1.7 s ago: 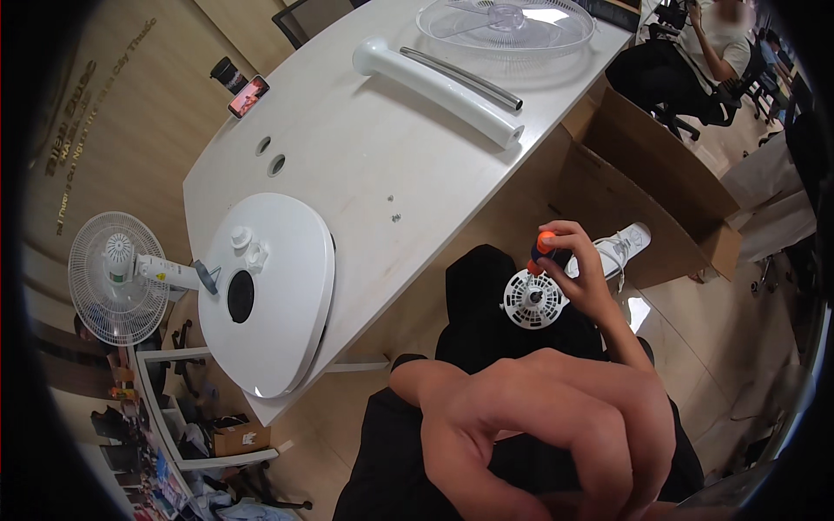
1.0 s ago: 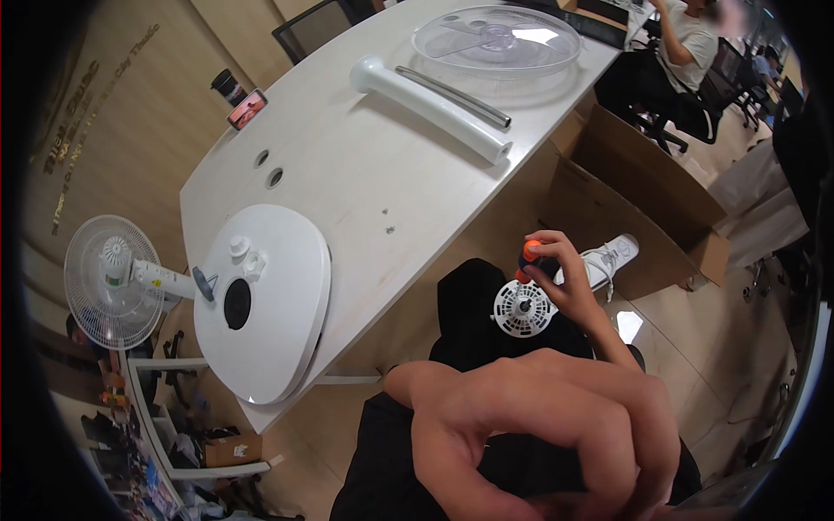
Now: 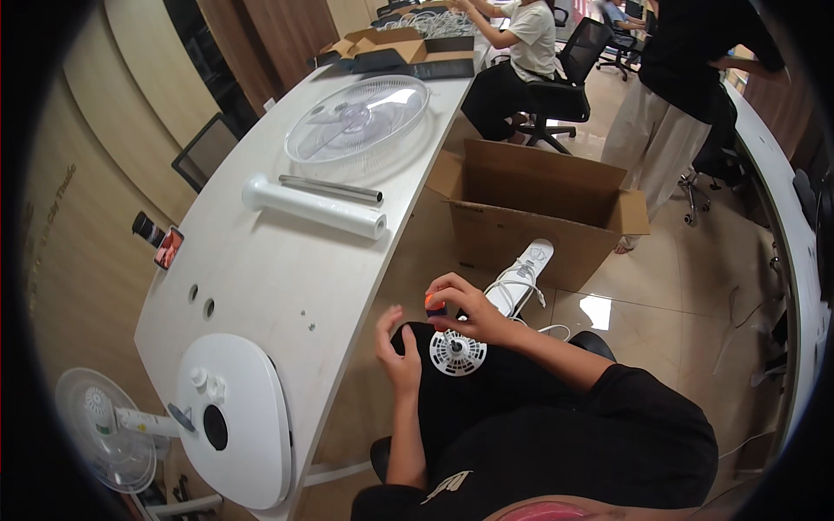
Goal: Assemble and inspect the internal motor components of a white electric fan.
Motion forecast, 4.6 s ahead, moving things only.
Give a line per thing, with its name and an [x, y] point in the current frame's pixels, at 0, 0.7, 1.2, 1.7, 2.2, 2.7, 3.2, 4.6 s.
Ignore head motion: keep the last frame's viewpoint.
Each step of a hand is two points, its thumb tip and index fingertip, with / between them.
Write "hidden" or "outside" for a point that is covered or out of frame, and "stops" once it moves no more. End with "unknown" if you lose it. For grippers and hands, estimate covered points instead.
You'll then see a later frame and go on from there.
left hand: [406, 327]/[400, 314] [451, 338]/[444, 331] [457, 333]/[449, 329] [444, 342]/[436, 337] stops

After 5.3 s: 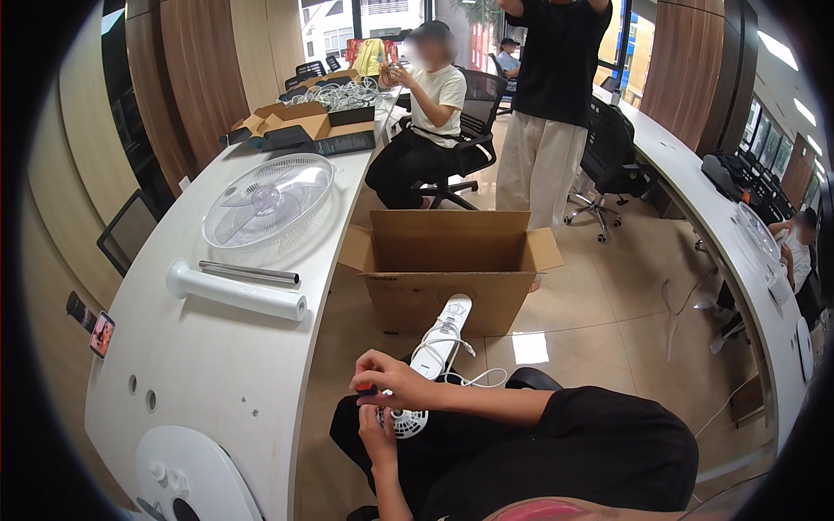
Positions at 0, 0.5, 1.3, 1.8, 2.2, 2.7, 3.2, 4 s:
orange and blue screwdriver: [369, 393] [368, 389] [384, 382] [371, 389] stops
right hand: [366, 400]/[349, 384] [369, 400]/[354, 384] [382, 388]/[372, 375] [368, 398]/[352, 382] stops

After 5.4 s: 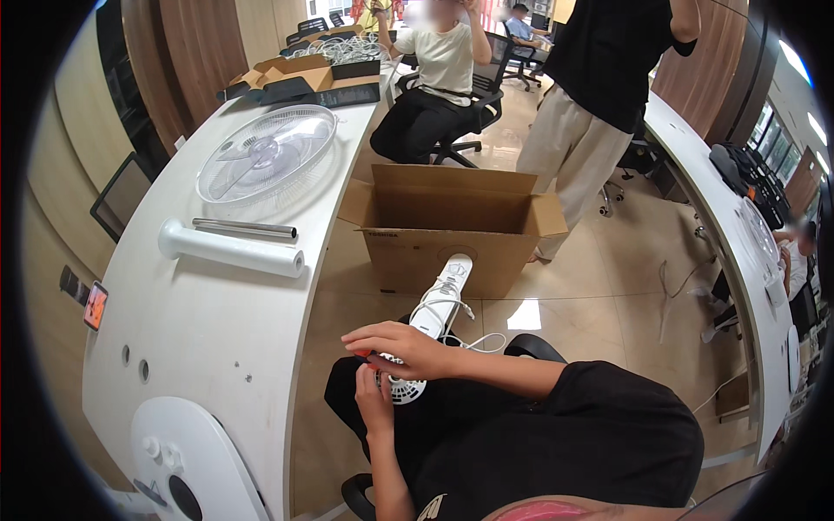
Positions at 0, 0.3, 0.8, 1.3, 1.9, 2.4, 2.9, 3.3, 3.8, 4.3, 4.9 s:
orange and blue screwdriver: [367, 356] [367, 355] [364, 357] [367, 355] [366, 360] [370, 361] [369, 358] [375, 358] [387, 349] [416, 324] [478, 240]
left hand: [384, 374]/[374, 364] [384, 374]/[375, 365] [386, 375]/[376, 367] [386, 372]/[377, 365] [387, 370]/[378, 362] [388, 378]/[381, 371] [426, 403]/[384, 366] [427, 401]/[385, 365] [432, 393]/[395, 358] [423, 398]/[385, 366] [427, 403]/[389, 366]
right hand: [370, 366]/[351, 352] [370, 368]/[350, 351] [371, 371]/[351, 354] [369, 364]/[353, 350] [370, 365]/[349, 352] [373, 369]/[356, 356] [372, 367]/[349, 348] [378, 377]/[360, 351] [388, 365]/[371, 341] [406, 337]/[399, 304] [475, 224]/[475, 201]

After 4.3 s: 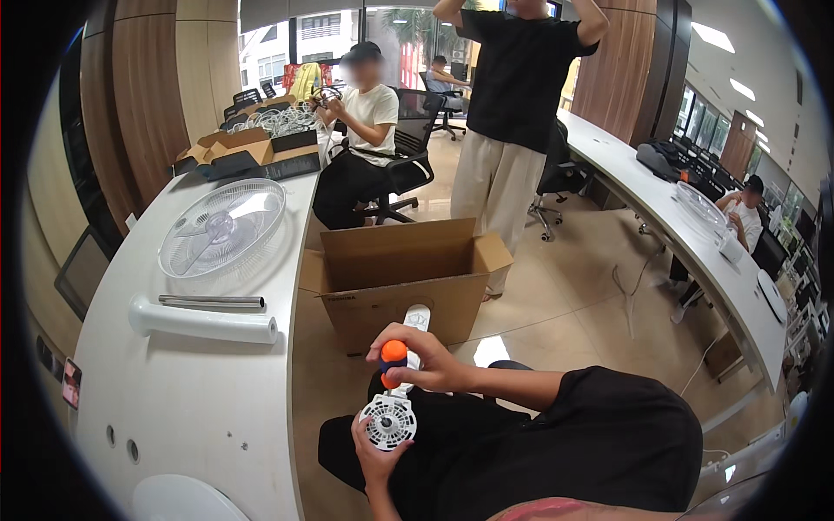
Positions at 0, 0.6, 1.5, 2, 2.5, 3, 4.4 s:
orange and blue screwdriver: [392, 365] [432, 278] [292, 413] [253, 434] [248, 436] [243, 438] [398, 403]
left hand: [415, 442]/[370, 419] [420, 446]/[375, 418] [424, 435]/[381, 409] [415, 439]/[371, 422] [414, 438]/[369, 419] [414, 443]/[366, 422] [399, 449]/[369, 438]
right hand: [386, 379]/[374, 350] [427, 265]/[423, 246] [290, 433]/[268, 415] [257, 446]/[253, 433] [259, 443]/[253, 437] [252, 442]/[248, 437] [392, 421]/[395, 416]

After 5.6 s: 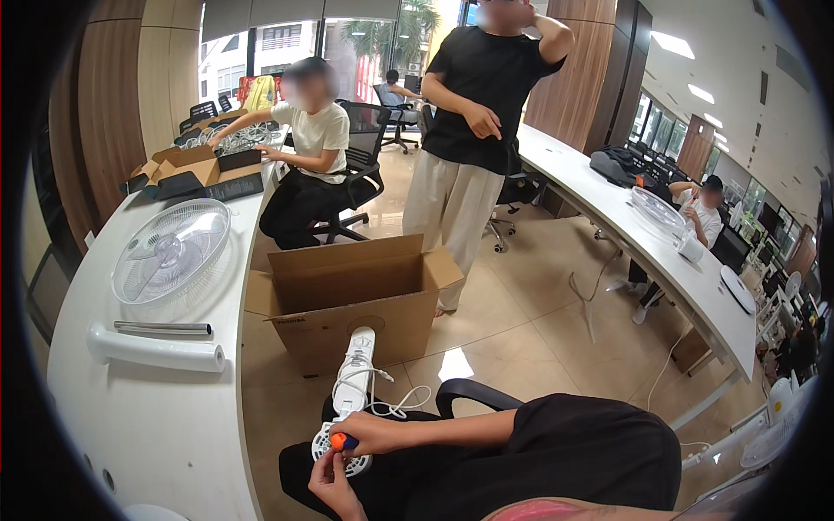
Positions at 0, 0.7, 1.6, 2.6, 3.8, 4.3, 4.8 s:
orange and blue screwdriver: [344, 443] [347, 432] [347, 439] [343, 438] [340, 433] [341, 437] [366, 408]
left hand: [336, 455]/[333, 450] [327, 459]/[325, 457] [332, 458]/[331, 454] [332, 457]/[331, 454] [335, 460]/[329, 454] [337, 460]/[330, 456] [321, 454]/[314, 446]
right hand: [347, 456]/[339, 441] [343, 450]/[328, 435] [342, 455]/[336, 446] [334, 458]/[336, 441] [333, 456]/[337, 441] [332, 460]/[336, 444] [346, 429]/[352, 420]

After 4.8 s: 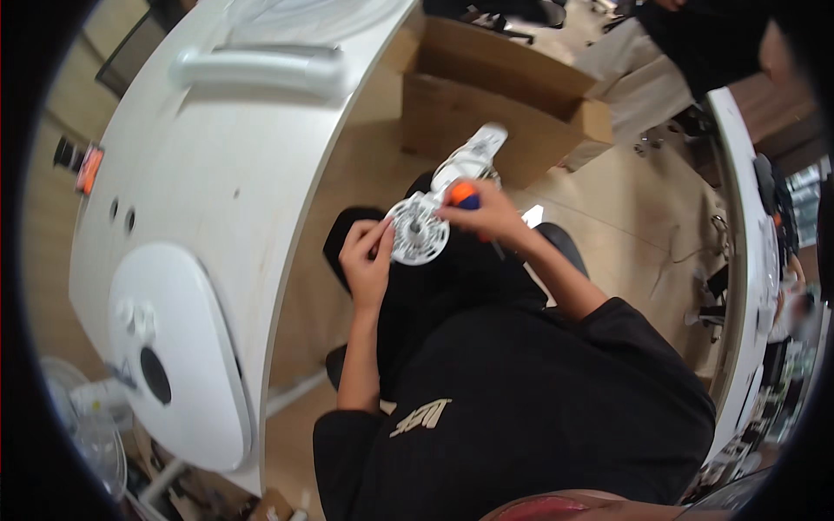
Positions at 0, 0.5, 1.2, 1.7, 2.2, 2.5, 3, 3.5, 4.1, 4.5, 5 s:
orange and blue screwdriver: [469, 202] [480, 192] [470, 200] [444, 231] [445, 231] [438, 225] [439, 227] [443, 223] [465, 168] [441, 224] [439, 229]
left hand: [391, 230]/[388, 218] [394, 249]/[393, 237] [400, 257]/[399, 245] [416, 256]/[415, 247] [416, 253]/[417, 242] [422, 256]/[418, 242] [429, 271]/[415, 247] [427, 269]/[416, 249] [426, 268]/[416, 248] [408, 262]/[410, 244] [408, 259]/[414, 247]
right hand: [436, 214]/[446, 208] [450, 192]/[447, 185] [440, 203]/[437, 195] [426, 254]/[426, 238] [422, 247]/[420, 235] [421, 245]/[421, 231] [424, 244]/[424, 228] [427, 241]/[427, 225] [439, 185]/[445, 172] [427, 242]/[428, 227] [429, 244]/[429, 229]

